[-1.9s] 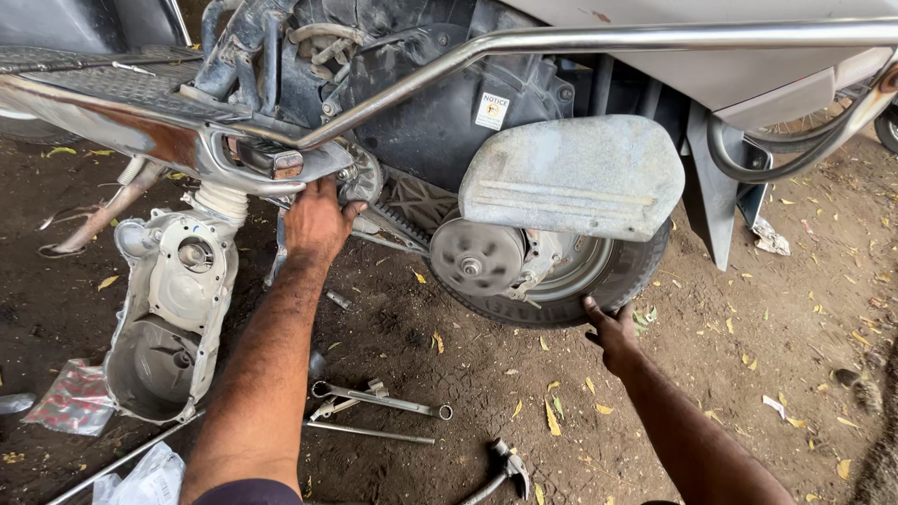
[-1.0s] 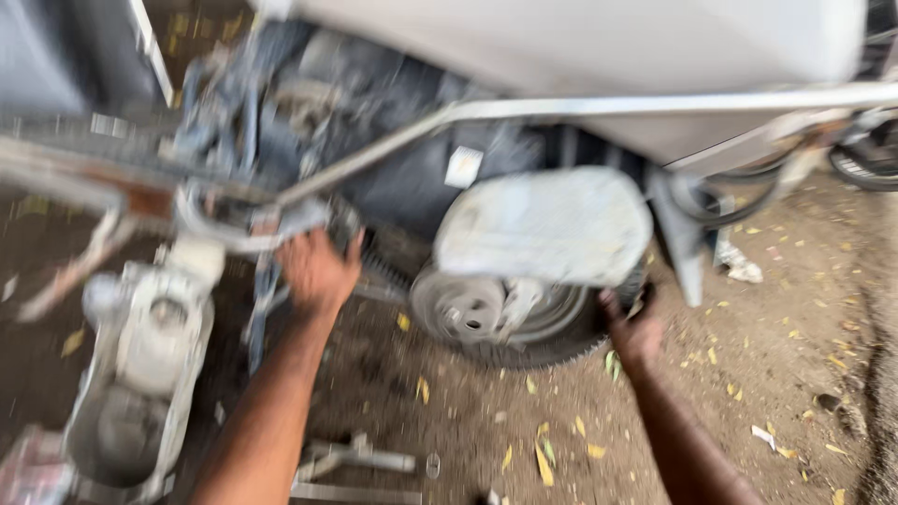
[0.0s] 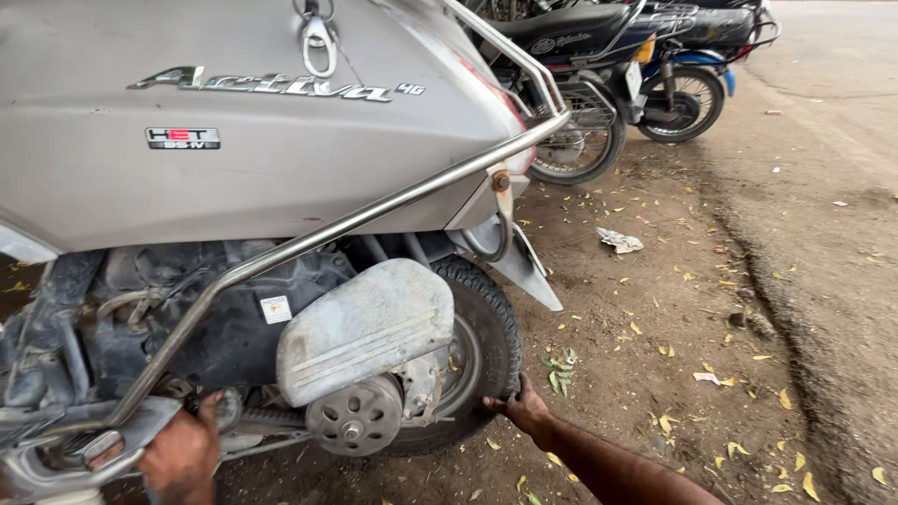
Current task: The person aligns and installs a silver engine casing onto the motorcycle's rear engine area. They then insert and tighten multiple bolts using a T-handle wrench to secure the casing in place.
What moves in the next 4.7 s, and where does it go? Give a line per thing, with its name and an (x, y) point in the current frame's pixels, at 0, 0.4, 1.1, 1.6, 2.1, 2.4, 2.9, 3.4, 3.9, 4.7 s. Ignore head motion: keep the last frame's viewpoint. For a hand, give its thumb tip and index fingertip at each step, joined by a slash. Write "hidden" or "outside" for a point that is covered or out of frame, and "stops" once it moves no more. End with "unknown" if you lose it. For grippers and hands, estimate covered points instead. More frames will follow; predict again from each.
scooter rear wheel with black tyre: (428, 358) (417, 369) (411, 386) (404, 383) (408, 387) (399, 395) (392, 393) stops
left hand: (222, 396)/(160, 396) (199, 414)/(202, 427) (222, 456)/(174, 436) (222, 445)/(179, 454) (227, 437)/(183, 449) (220, 438)/(178, 458) (216, 436)/(176, 463) (214, 435)/(175, 463) (222, 426)/(190, 457) (216, 427)/(181, 456)
right hand: (483, 400)/(516, 373) (487, 393)/(501, 384) (487, 413)/(524, 378) (491, 390)/(504, 367) (488, 405)/(507, 379) (503, 376)/(512, 355) (486, 393)/(504, 377) (485, 405)/(505, 376) (479, 389)/(499, 351) (490, 357)/(527, 312)

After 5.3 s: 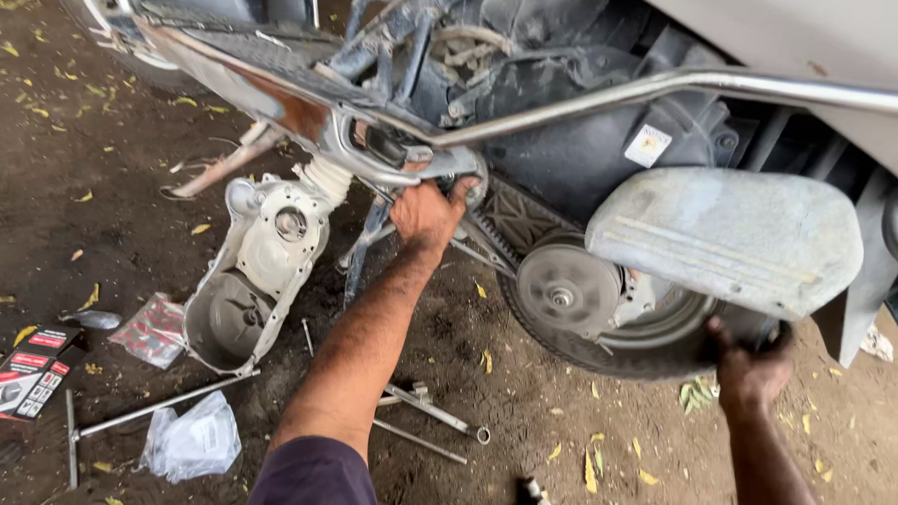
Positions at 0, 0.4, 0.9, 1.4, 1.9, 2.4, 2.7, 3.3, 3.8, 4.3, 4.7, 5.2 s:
double-ended ring spanner: (432, 411) (432, 411) (432, 411) (432, 411) (412, 403) (412, 396) (433, 394) (479, 372) (483, 356) (453, 359) (469, 340) (467, 303)
small metal cylinder: (402, 295) (402, 295) (402, 295) (402, 295) (402, 295) (402, 295) (402, 295) (411, 301) (421, 308) hidden hidden hidden
left hand: (475, 178)/(434, 199) (453, 168)/(447, 200) (432, 220)/(413, 223) (329, 235)/(320, 234) (327, 318)/(292, 329) (333, 358)/(306, 363) (375, 381)/(342, 387) (410, 293)/(407, 301) (409, 311)/(418, 307) (419, 210)/(416, 200) (396, 200)/(389, 207) (399, 208)/(391, 206)
right hand: (711, 328)/(780, 326) (655, 356)/(662, 360) (662, 361)/(704, 364) (508, 441)/(509, 401) (419, 411)/(422, 381) (418, 416)/(420, 383) (444, 411)/(441, 402) (475, 362)/(467, 374) (479, 342)/(474, 353) (449, 362)/(448, 364) (468, 345)/(460, 354) (470, 305)/(464, 320)

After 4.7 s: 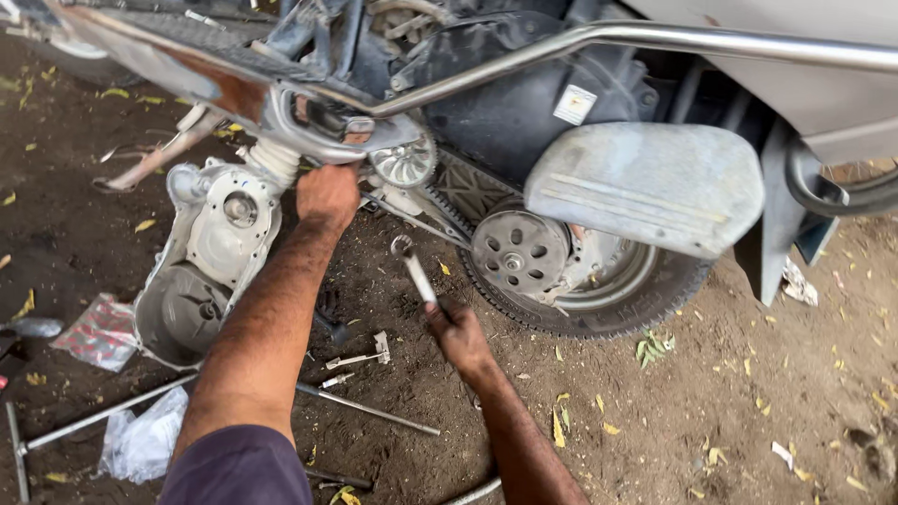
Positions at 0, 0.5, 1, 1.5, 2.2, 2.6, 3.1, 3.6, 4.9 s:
double-ended ring spanner: (434, 304) (434, 269) (431, 229) (431, 223) (425, 237) (432, 243) (425, 242) (418, 243) (415, 269)
left hand: (353, 173)/(346, 181) (357, 181)/(348, 180) (355, 176)/(357, 177) (355, 174)/(354, 170) (354, 175)/(355, 174) (353, 181)/(353, 178) (354, 186)/(350, 181) (349, 189)/(358, 199) (321, 195)/(340, 194)
right hand: (433, 310)/(425, 320) (433, 271)/(427, 287) (424, 219)/(424, 230) (430, 222)/(436, 226) (421, 234)/(409, 248) (423, 251)/(418, 262) (416, 239)/(418, 263) (416, 241)/(419, 268) (411, 278)/(413, 282)

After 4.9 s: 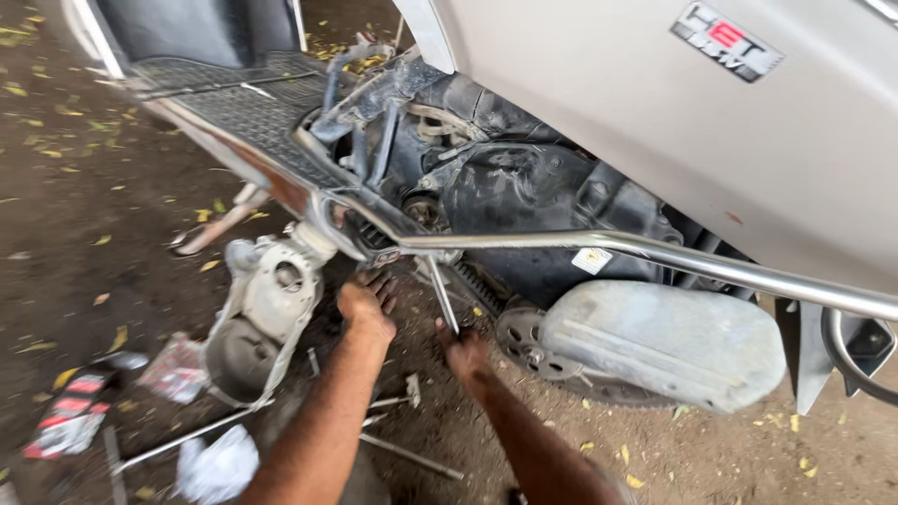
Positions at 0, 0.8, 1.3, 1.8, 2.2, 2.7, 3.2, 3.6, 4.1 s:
double-ended ring spanner: (452, 323) (445, 326) (451, 331) (459, 326) (457, 316) (461, 330) (459, 377) (464, 432) (439, 450)
left hand: (357, 271)/(377, 264) (325, 224)/(355, 208) (333, 225)/(362, 213) (344, 223)/(369, 206) (337, 213)/(361, 187) (370, 271)/(381, 266) (400, 327)/(400, 322) (444, 416)/(426, 409) (266, 474)/(239, 440)
right hand: (448, 335)/(449, 337) (445, 334)/(445, 345) (470, 329)/(477, 342) (451, 330)/(453, 344) (450, 322)/(452, 324) (456, 357)/(481, 326) (464, 401)/(467, 408) (463, 454)/(460, 459) (460, 451)/(460, 448)

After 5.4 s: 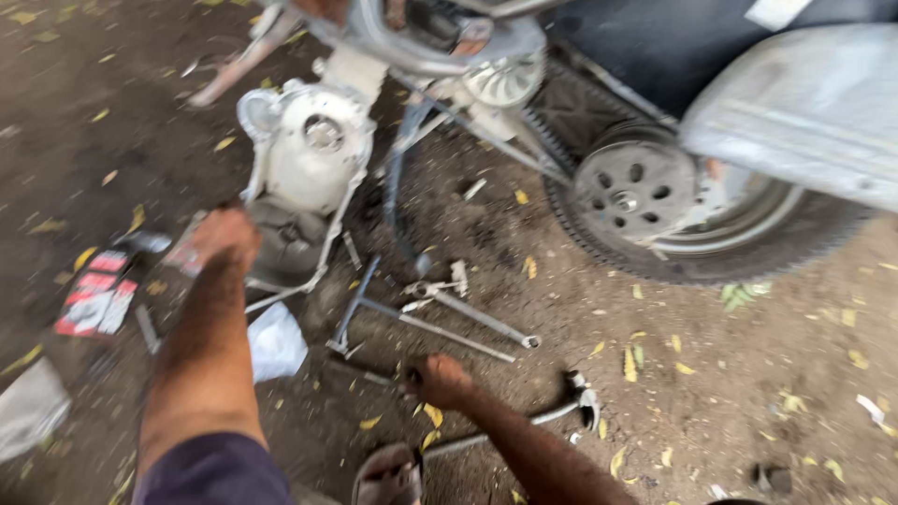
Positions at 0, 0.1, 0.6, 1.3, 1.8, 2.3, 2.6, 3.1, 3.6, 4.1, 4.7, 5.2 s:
silver engine casing: (305, 185) (305, 185) (354, 213) (412, 223) (455, 221) (467, 218) (477, 214) (512, 214) (518, 200) (540, 181) (555, 159) (550, 145)
left hand: (253, 231)/(237, 223) (250, 247)/(236, 238) (329, 287)/(296, 283) (378, 210)/(387, 214) (488, 240)/(446, 211) (482, 207)/(403, 190) (469, 188)/(454, 178) (504, 178)/(450, 177) (491, 172)/(456, 166) (523, 155)/(473, 157) (530, 136)/(494, 138) (545, 118)/(490, 123)
right hand: (400, 385)/(405, 380) (402, 378)/(409, 376) (410, 327)/(409, 307) (490, 295)/(473, 287) (486, 275)/(457, 274) (501, 269)/(469, 275) (519, 277)/(484, 287) (595, 288)/(546, 303) (613, 276)/(561, 292) (660, 266)/(592, 262) (705, 232)/(630, 228) (701, 237)/(640, 231)

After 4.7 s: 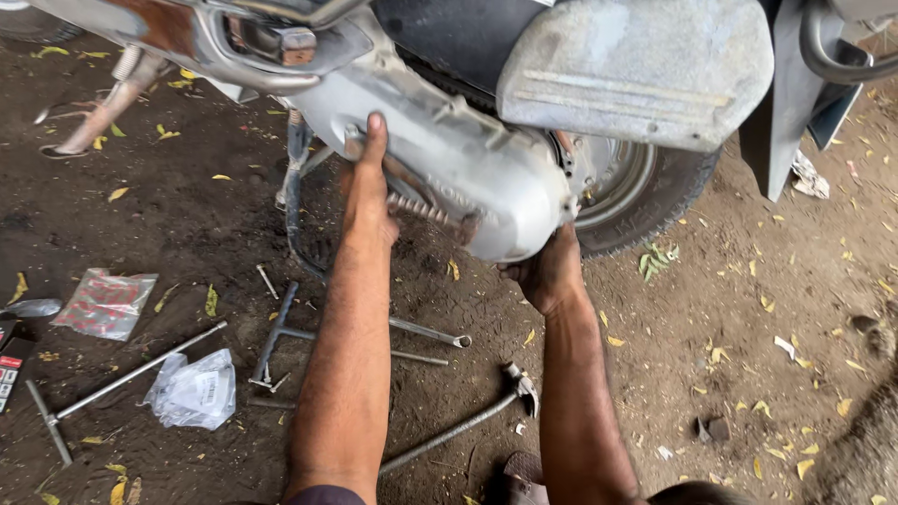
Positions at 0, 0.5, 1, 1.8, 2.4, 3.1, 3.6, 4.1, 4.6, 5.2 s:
silver engine casing: (438, 157) (437, 143) (438, 138) (443, 141) (445, 142) (440, 144) (437, 133) (446, 132) (446, 132) (437, 137)
left hand: (374, 128)/(364, 141) (390, 110)/(361, 127) (400, 107)/(375, 131) (384, 97)/(398, 122) (397, 83)/(391, 111) (385, 75)/(383, 102) (380, 69)/(378, 95) (391, 67)/(369, 121) (389, 68)/(363, 111) (367, 147)/(377, 140)
right hand: (569, 205)/(509, 213) (564, 209)/(526, 216) (548, 193)/(563, 194) (527, 196)/(588, 194) (533, 200)/(566, 208) (536, 196)/(580, 190) (528, 187)/(577, 195) (540, 184)/(580, 191) (540, 194)/(594, 199) (523, 186)/(562, 195)

